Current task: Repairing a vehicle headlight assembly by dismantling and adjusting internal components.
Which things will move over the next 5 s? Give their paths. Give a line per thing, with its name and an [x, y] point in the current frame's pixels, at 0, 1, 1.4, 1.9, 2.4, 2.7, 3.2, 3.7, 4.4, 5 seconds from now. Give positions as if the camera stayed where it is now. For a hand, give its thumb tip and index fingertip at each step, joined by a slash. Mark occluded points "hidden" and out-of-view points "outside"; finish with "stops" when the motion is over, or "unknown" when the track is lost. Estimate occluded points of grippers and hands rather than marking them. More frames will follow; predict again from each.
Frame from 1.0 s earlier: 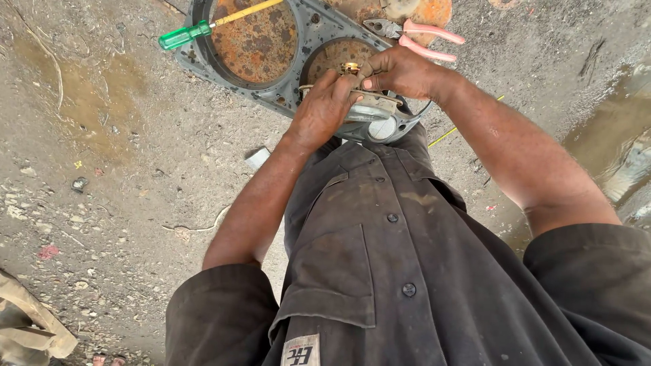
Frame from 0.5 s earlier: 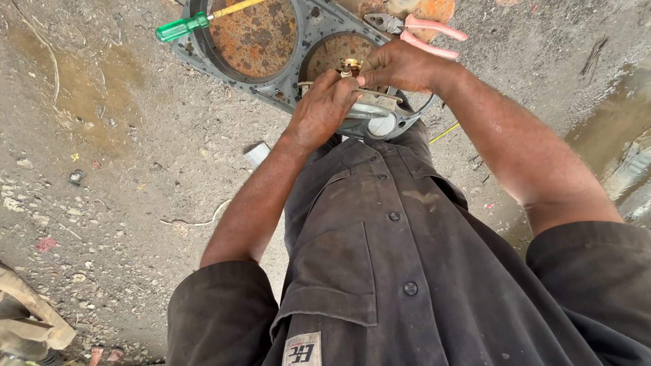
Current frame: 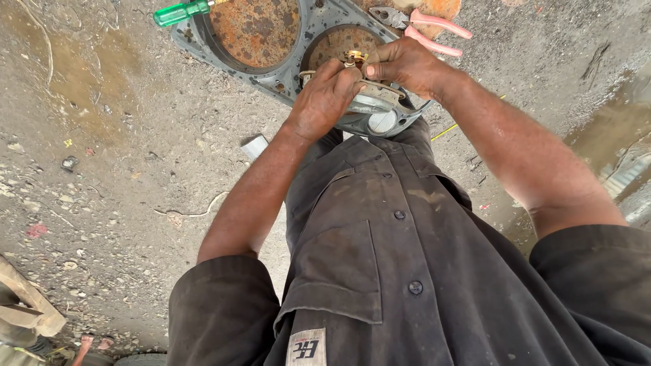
left hand: [362, 89]/[355, 74] [348, 78]/[335, 60] [357, 92]/[351, 78] [359, 94]/[352, 81] [360, 94]/[351, 80] [358, 95]/[350, 80] [361, 94]/[353, 82] [359, 93]/[352, 81] [355, 89]/[358, 82] [365, 99]/[361, 79]

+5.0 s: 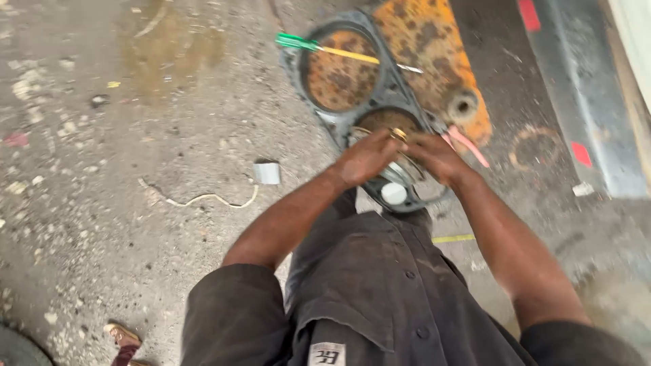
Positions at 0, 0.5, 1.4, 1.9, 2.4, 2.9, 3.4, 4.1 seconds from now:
round headlight lamp: [392, 165] [398, 165] [327, 201] [308, 203] [392, 245] [467, 283] outside outside
green-handled screwdriver: [341, 53] [341, 53] [318, 51] [483, 159] [495, 176] outside outside outside
pink-handled pliers: [452, 136] [452, 136] [452, 136] [452, 136] [467, 158] outside outside outside
left hand: [401, 163]/[404, 148] [398, 161]/[397, 149] [307, 226]/[314, 215] [292, 212]/[298, 205] unknown
right hand: [404, 150]/[403, 153] [407, 147]/[405, 149] [317, 57]/[311, 46] [466, 161]/[474, 146] [460, 180]/[467, 157] [509, 362]/[513, 354] outside outside

